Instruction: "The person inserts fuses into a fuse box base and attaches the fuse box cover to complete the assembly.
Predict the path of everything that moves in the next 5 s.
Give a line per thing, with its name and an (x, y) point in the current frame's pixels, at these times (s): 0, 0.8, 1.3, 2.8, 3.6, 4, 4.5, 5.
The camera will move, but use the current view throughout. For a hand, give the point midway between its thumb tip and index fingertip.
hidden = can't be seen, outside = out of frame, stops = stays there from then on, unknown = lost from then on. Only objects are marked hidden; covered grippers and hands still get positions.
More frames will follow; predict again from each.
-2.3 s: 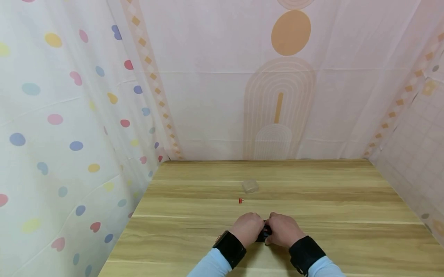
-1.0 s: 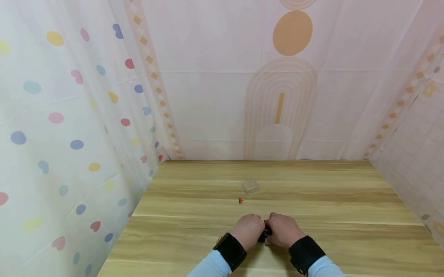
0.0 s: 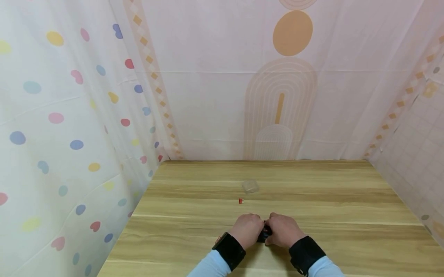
left hand: (246, 228) (246, 228) (246, 229) (244, 229) (237, 220) (233, 215) (228, 210) (226, 204)

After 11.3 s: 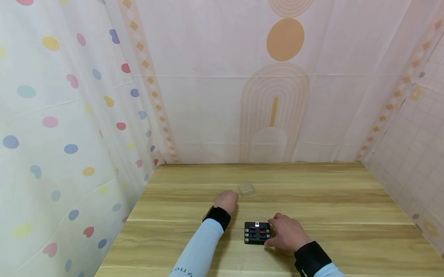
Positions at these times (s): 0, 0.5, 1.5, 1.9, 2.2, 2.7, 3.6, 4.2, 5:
red blade fuse: hidden hidden (238, 204) (239, 205) (241, 206) (242, 207) (244, 213) (247, 218) (252, 225)
left hand: (223, 202) (222, 202) (226, 205) (227, 207) (230, 207) (232, 208) (235, 214) (238, 219) (243, 227)

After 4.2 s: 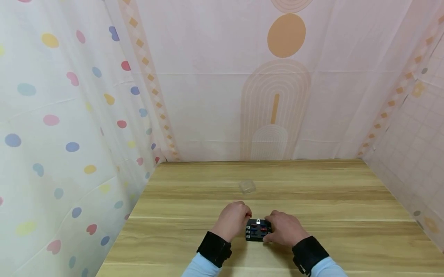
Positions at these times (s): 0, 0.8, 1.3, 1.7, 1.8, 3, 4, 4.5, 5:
red blade fuse: (248, 215) (253, 223) (254, 228) (255, 229) (255, 229) hidden hidden hidden hidden
left hand: (239, 217) (244, 224) (244, 230) (244, 232) stops

